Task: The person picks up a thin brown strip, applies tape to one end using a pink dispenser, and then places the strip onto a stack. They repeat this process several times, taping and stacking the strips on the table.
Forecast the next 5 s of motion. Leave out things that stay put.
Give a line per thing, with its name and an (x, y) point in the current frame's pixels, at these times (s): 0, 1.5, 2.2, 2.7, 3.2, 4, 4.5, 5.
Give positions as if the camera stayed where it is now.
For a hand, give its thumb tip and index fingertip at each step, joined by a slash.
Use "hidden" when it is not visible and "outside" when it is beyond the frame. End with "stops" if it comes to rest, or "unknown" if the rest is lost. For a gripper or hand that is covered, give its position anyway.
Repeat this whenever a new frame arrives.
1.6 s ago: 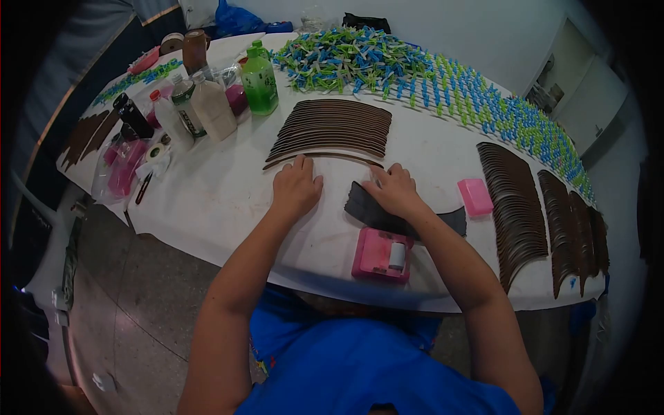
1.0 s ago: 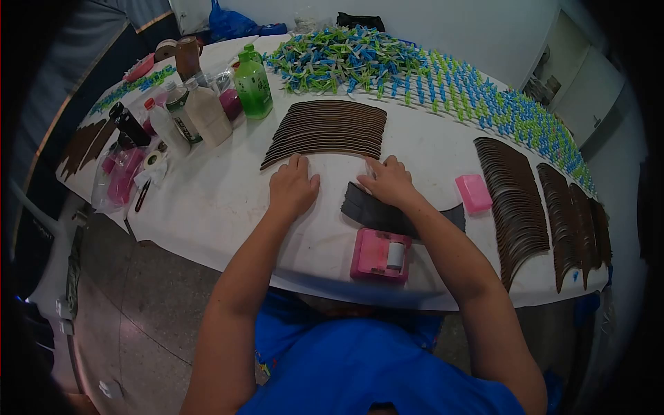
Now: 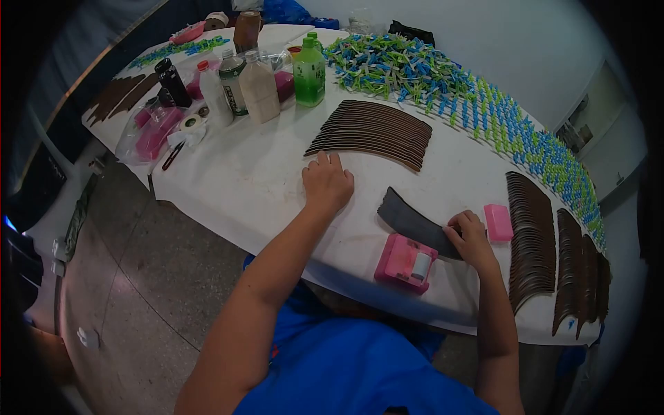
thin curved brown strip: hidden (405, 222) (410, 187) (406, 187) (382, 240) (443, 269) (504, 260) (470, 250)
left hand: (344, 173)/(332, 163) (400, 228)/(398, 224) (419, 244)/(421, 246) (417, 244)/(419, 248) (401, 259)/(412, 256) (407, 261)/(418, 259) (431, 265)/(441, 262) (415, 247)/(422, 239)
right hand: (448, 230)/(453, 227) (460, 250)/(463, 246) (425, 262)/(429, 256) (424, 261)/(427, 252) (442, 271)/(434, 265) (504, 295)/(502, 290) (559, 266)/(560, 253) (537, 260)/(537, 257)

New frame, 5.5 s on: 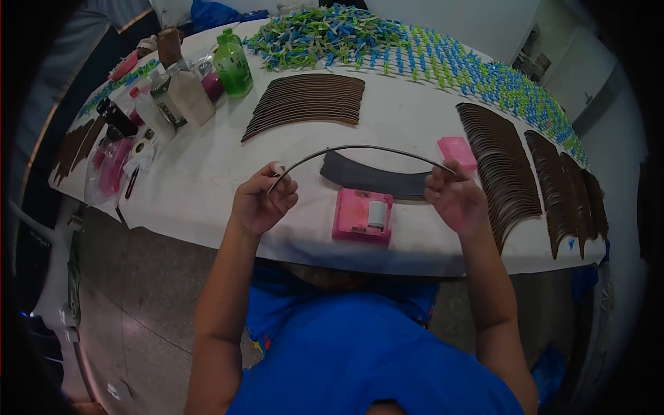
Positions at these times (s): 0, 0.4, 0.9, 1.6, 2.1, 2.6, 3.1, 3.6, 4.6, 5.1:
thin curved brown strip: (361, 146) (332, 132) (302, 128) (294, 129) stops
left hand: (273, 180)/(276, 172) (251, 171)/(253, 168) (275, 146)/(274, 139) (294, 160)/(289, 150) (297, 152)/(288, 141) (298, 151)/(288, 137) (297, 149)/(287, 136) (283, 155)/(269, 148) (284, 153)/(269, 147) (334, 151)/(333, 147)
right hand: (457, 185)/(447, 170) (412, 154)/(415, 143) (359, 130)/(360, 126) (358, 145)/(360, 134) (346, 152)/(351, 135) (346, 148)/(348, 129) (345, 149)/(348, 129) (346, 149)/(350, 129) (406, 171)/(412, 169) (401, 166)/(405, 163)

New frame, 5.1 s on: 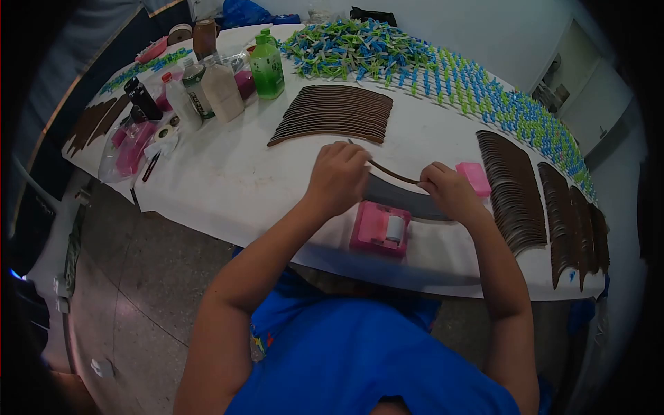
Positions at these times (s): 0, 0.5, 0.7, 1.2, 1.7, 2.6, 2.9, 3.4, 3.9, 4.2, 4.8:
thin curved brown strip: (392, 174) (355, 187) (350, 171) (370, 153) (342, 198) (404, 229) (438, 234) (479, 201) (422, 202) (391, 168) (357, 138)
left hand: (363, 164)/(363, 160) (370, 199)/(371, 195) (384, 206)/(387, 204) (385, 204)/(391, 208) (369, 216)/(378, 217) (379, 226)/(387, 222) (385, 228)/(395, 224) (412, 227)/(419, 220) (360, 203)/(366, 194) (313, 185)/(318, 177) (275, 167)/(280, 162)
right hand: (423, 186)/(427, 183) (424, 216)/(428, 209) (408, 224)/(409, 216) (396, 225)/(395, 218) (409, 229)/(403, 222) (478, 250)/(475, 245) (500, 254)/(499, 247) (545, 190)/(542, 178) (497, 222)/(496, 218) (480, 210)/(470, 203) (424, 166)/(425, 154)

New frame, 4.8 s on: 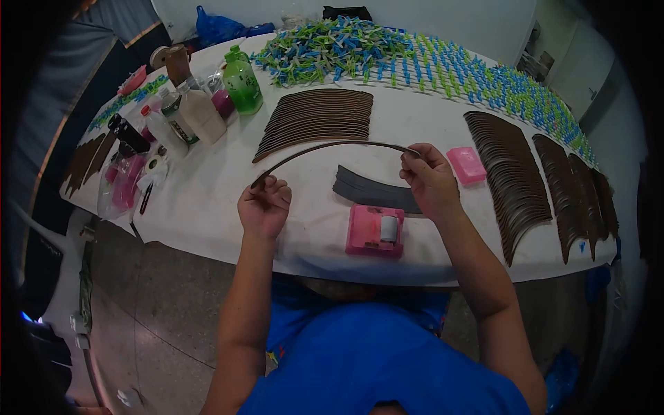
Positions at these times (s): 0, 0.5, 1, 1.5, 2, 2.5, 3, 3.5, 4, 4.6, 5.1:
thin curved brown strip: (334, 143) (308, 147) (305, 153) (307, 148) stops
thin curved brown strip: hidden hidden hidden hidden hidden hidden hidden hidden (370, 186) (325, 170) (347, 154)
left hand: (260, 185)/(263, 180) (292, 164)/(292, 157) (304, 183)/(300, 177) (307, 173)/(300, 161) (308, 170)/(300, 156) (307, 169)/(299, 158) (286, 178)/(273, 171) (285, 178)/(273, 170) (374, 194)/(374, 191) (358, 201)/(363, 200) (373, 206)/(383, 210)
right hand: (409, 160)/(408, 148) (358, 149)/(359, 146) (365, 160)/(368, 148) (358, 173)/(358, 155) (356, 168)/(359, 147) (357, 169)/(363, 149) (413, 192)/(418, 187) (420, 190)/(424, 186) (390, 188)/(393, 181) (394, 217)/(393, 209) (387, 224)/(387, 218)

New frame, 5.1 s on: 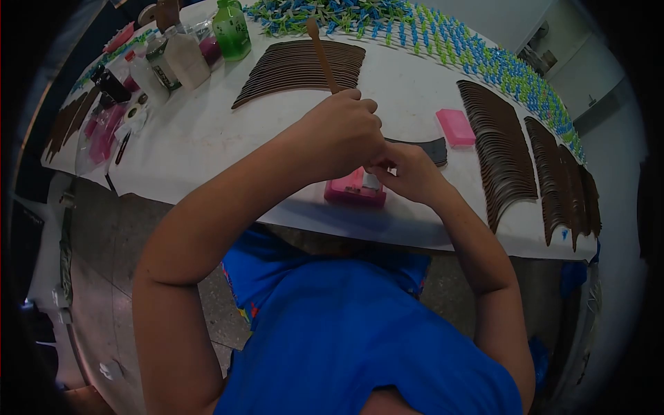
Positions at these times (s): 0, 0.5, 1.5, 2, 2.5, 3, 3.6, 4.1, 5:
thin curved brown strip: (335, 92) (311, 145) (383, 176) (453, 168) (450, 149) (357, 116) (319, 87) (296, 94) (292, 98)
left hand: (358, 146)/(369, 152) (342, 164)/(350, 162) (355, 180)/(365, 171) (376, 176)/(388, 171) (385, 166)/(388, 161) (282, 138)/(287, 127) (233, 132)/(234, 124) (262, 114)/(268, 107) (292, 122)/(285, 111)
right hand: (371, 170)/(372, 163) (387, 176)/(380, 167) (467, 202)/(464, 197) (519, 180)/(518, 170) (529, 141)/(526, 134) (468, 160)/(458, 157) (402, 112)/(405, 102) (354, 94)/(356, 90) (345, 127)/(347, 112)

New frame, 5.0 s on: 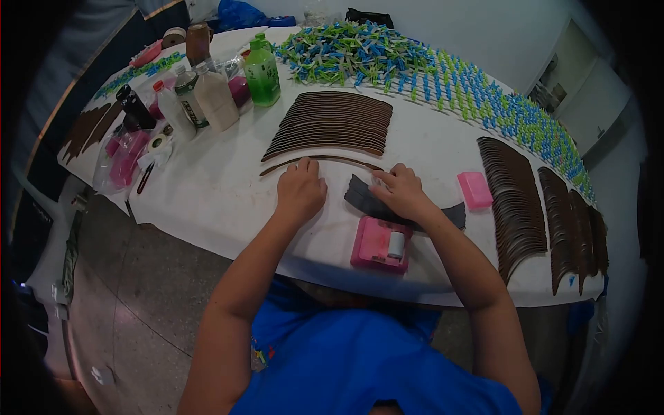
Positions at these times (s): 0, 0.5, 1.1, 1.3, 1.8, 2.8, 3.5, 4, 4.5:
thin curved brown strip: hidden hidden hidden hidden hidden (396, 193) (353, 204) (368, 163) (352, 172)
left hand: (321, 182)/(315, 170) (321, 176)/(314, 161) (322, 175)/(313, 160) (322, 174)/(314, 160) (298, 182)/(287, 173) (305, 183)/(300, 173) (374, 220)/(375, 216) (387, 221)/(391, 222) (376, 222)/(383, 223)
right hand: (373, 191)/(374, 174) (371, 178)/(373, 160) (371, 180)/(374, 161) (372, 180)/(374, 160) (413, 201)/(412, 195) (426, 205)/(432, 201) (418, 235)/(420, 230) (403, 241)/(400, 232) (401, 240)/(398, 230)

